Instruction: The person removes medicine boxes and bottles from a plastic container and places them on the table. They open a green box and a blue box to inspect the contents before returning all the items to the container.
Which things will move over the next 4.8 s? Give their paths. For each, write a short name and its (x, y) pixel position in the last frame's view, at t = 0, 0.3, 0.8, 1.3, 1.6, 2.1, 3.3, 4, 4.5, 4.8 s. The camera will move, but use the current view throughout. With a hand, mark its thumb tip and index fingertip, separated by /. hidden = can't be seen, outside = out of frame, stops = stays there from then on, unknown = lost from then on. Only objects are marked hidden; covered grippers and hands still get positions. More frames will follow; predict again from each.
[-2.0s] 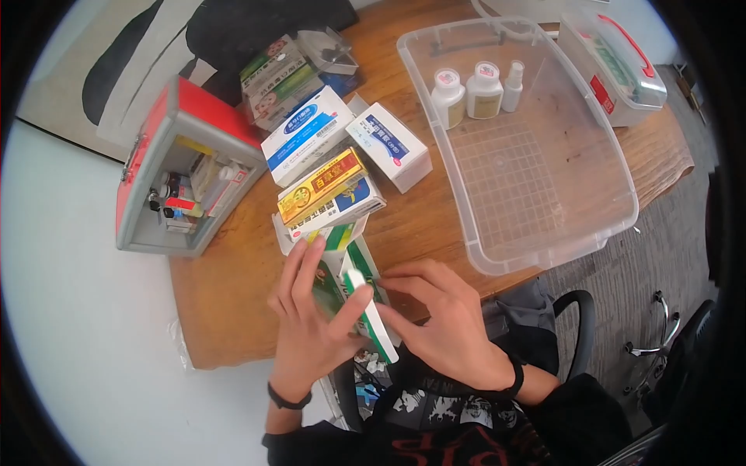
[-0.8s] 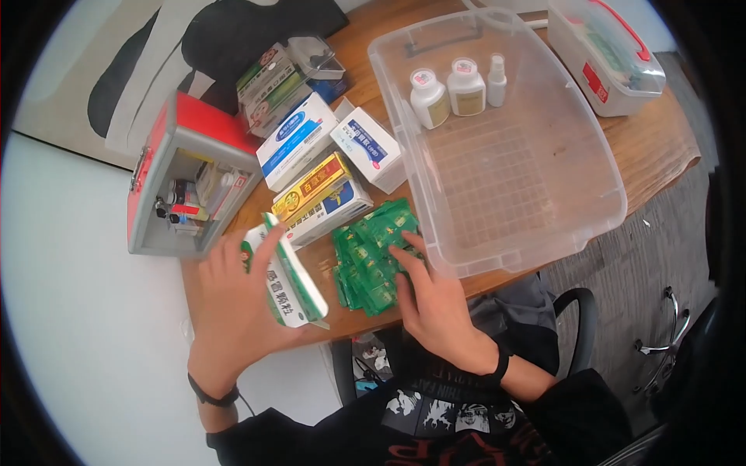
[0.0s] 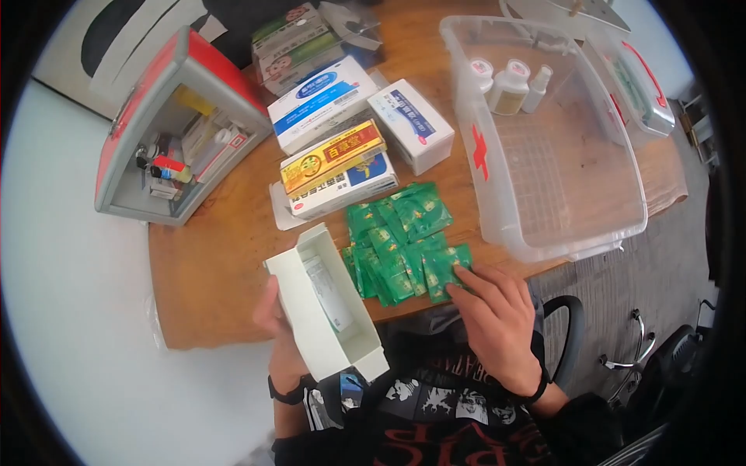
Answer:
green and white 999 medicine box: (325, 306) (342, 318) (347, 321) (346, 316) (360, 323) (348, 318) (356, 316) (341, 315) (351, 320) (345, 316)
green medicine sachet: (446, 271) (409, 314) (350, 286) (348, 282) hidden hidden hidden hidden hidden hidden
green medicine sachet: hidden (425, 262) (425, 262) (444, 284) (393, 293) (351, 285) hidden hidden hidden hidden
green medicine sachet: hidden hidden hidden (408, 257) (408, 257) (407, 259) (361, 281) hidden hidden hidden
green medicine sachet: hidden hidden hidden hidden hidden hidden (418, 258) (440, 279) (382, 329) (370, 326)
left hand: (332, 306)/(280, 275) (375, 340)/(296, 292) (384, 359)/(301, 295) (385, 362)/(302, 289) (387, 349)/(322, 294) (383, 348)/(304, 291) (390, 345)/(315, 291) (384, 376)/(289, 282) (388, 339)/(313, 294) (387, 344)/(302, 289)
right hand: (464, 302)/(458, 283) (441, 326)/(454, 306) (401, 289)/(428, 295) (463, 307)/(456, 286) (411, 307)/(425, 288) (421, 309)/(423, 282) (387, 309)/(410, 298) (462, 309)/(458, 297) (394, 328)/(405, 321) (416, 305)/(426, 287)

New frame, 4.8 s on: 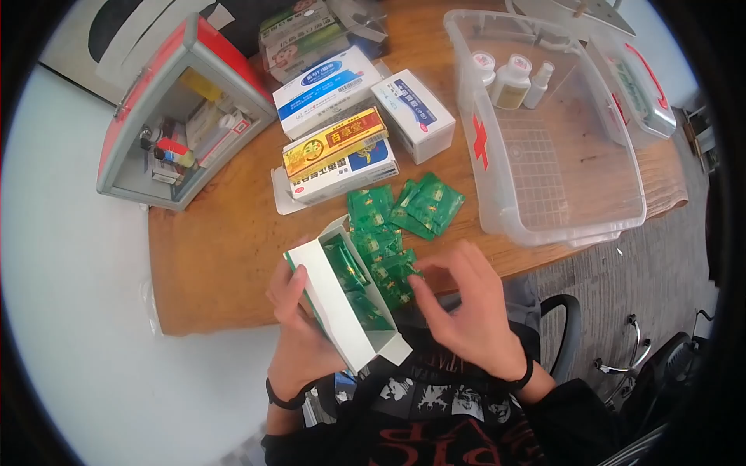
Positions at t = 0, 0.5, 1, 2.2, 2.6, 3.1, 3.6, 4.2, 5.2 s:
green and white 999 medicine box: (342, 299) (340, 295) (341, 293) (339, 294) (308, 291) (356, 303) (343, 290) (342, 293) (362, 301)
green medicine sachet: (396, 277) (445, 285) (367, 303) hidden hidden hidden hidden hidden hidden
green medicine sachet: (379, 242) (379, 242) (379, 242) (370, 309) hidden hidden hidden hidden hidden
green medicine sachet: hidden hidden hidden (372, 254) (380, 281) (373, 280) hidden hidden hidden
green medicine sachet: (436, 203) (436, 203) (436, 203) (436, 203) (436, 203) (436, 203) (442, 198) (450, 231) (418, 312)
left hand: (383, 330)/(299, 268) (379, 335)/(295, 266) (382, 317)/(303, 264) (381, 320)/(297, 267) (354, 335)/(251, 260) (386, 329)/(321, 271) (382, 343)/(294, 264) (381, 340)/(295, 267) (391, 333)/(329, 266)
right hand: (413, 291)/(423, 273) (448, 313)/(449, 279) (386, 312)/(403, 302) (403, 290)/(418, 287) (404, 319)/(393, 285) (378, 290)/(392, 280) (420, 248)/(416, 212) (455, 264)/(451, 243) (428, 298)/(412, 281)

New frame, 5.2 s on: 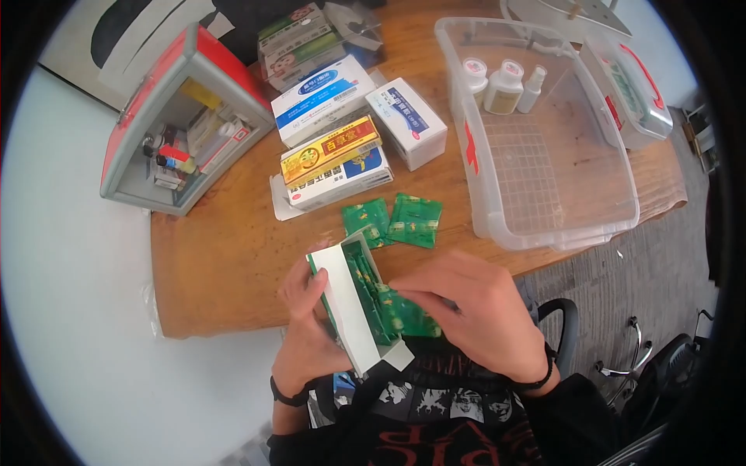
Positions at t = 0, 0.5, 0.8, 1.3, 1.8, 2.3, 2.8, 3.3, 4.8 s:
green and white 999 medicine box: (356, 304) (365, 308) (349, 305) (332, 300) (354, 305) (354, 319) (329, 303) (361, 299) (402, 289)
green medicine sachet: (408, 315) (397, 325) (375, 323) hidden hidden hidden hidden hidden hidden
green medicine sachet: (415, 220) (415, 220) (415, 220) (412, 227) (376, 284) (371, 298) hidden hidden hidden
green medicine sachet: (367, 223) (367, 223) (367, 223) (367, 223) (367, 223) (367, 223) (384, 248) (407, 298) hidden
left hand: (385, 335)/(323, 270) (389, 335)/(335, 275) (385, 333)/(311, 275) (371, 348)/(287, 273) (386, 336)/(319, 274) (380, 329)/(311, 290) (371, 360)/(276, 277) (396, 331)/(328, 269) (358, 314)/(341, 278)
right hand: (418, 301)/(402, 284) (392, 312)/(379, 293) (389, 326)/(389, 316) (419, 253)/(419, 225) (390, 280)/(401, 275) (377, 306)/(408, 301) (389, 301)/(391, 250) (433, 306)/(437, 297) (463, 305)/(457, 270)

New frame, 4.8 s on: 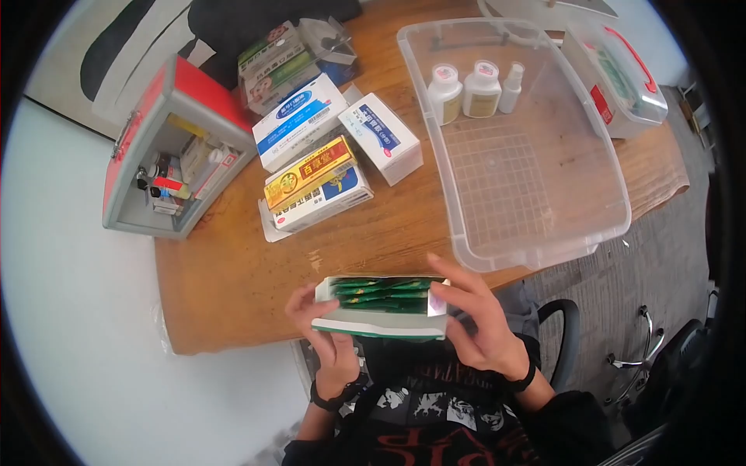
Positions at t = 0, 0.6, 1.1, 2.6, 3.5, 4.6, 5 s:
green and white 999 medicine box: (380, 308) (386, 294) (383, 294) (390, 295) (450, 351) (510, 104) (495, 103)
left hand: (339, 332)/(324, 297) (335, 304)/(326, 288) (342, 286)/(346, 277) (344, 277)/(348, 266) (391, 344)/(407, 321) (498, 109)/(502, 89) (485, 121)/(475, 111)
right hand: (443, 320)/(430, 289) (435, 310)/(435, 281) (438, 290)/(436, 276) (432, 280)/(419, 269) (530, 394)/(574, 324) (533, 278)/(538, 265) (534, 283)/(538, 270)

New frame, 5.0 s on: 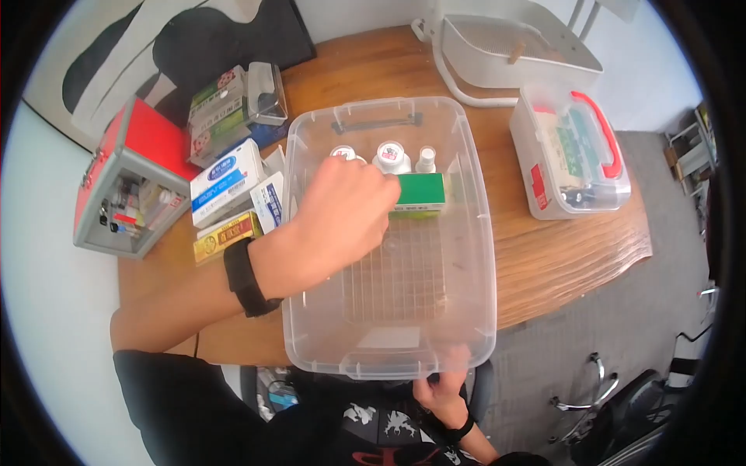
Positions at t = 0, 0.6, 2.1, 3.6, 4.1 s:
white and blue oral liquid box: (227, 182) (227, 182) (227, 181) (249, 332) (252, 335)
left hand: (378, 213)/(366, 204) (330, 343)/(332, 351) (216, 213)/(208, 159) (278, 352)/(240, 303) (287, 349)/(256, 316)
right hand: (417, 360)/(419, 352) (423, 350)/(431, 346) (426, 344)/(427, 339) (273, 344)/(276, 313) (286, 349)/(287, 317)

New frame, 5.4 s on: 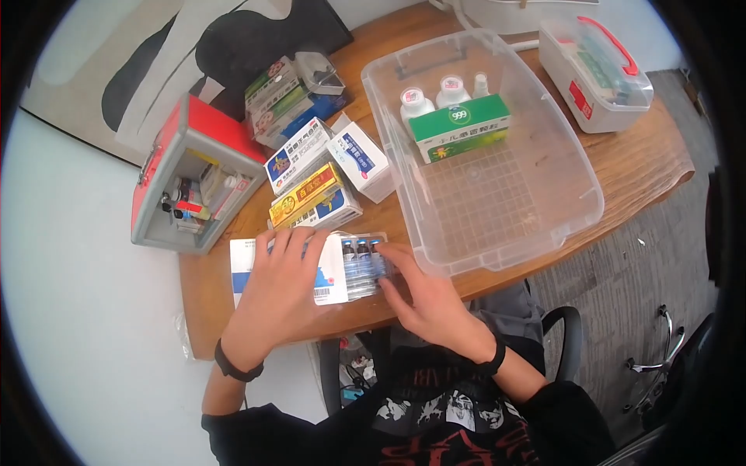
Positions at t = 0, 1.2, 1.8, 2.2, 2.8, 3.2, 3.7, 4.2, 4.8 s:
white and blue oral liquid box: (288, 270) (331, 287) (331, 289) (326, 288) (169, 210) (527, 114) (493, 145) (490, 153) (488, 143)
clear tray of medicine vials: (365, 263) (334, 280) hidden hidden hidden hidden hidden hidden hidden
left hand: (337, 307)/(325, 232) (387, 310)/(307, 245) (385, 296)/(295, 260) (383, 301)/(305, 261) (395, 243)/(107, 17) (559, 164)/(538, 65) (498, 148)/(523, 131) (470, 156)/(476, 123) (469, 150)/(465, 126)
right hand: (387, 283)/(384, 247) (343, 310)/(331, 265) (343, 309)/(333, 275) (328, 322)/(317, 274) (505, 298)/(506, 290) (538, 246)/(541, 243) (529, 252)/(536, 239) (528, 256)/(536, 252) (611, 211)/(607, 159)

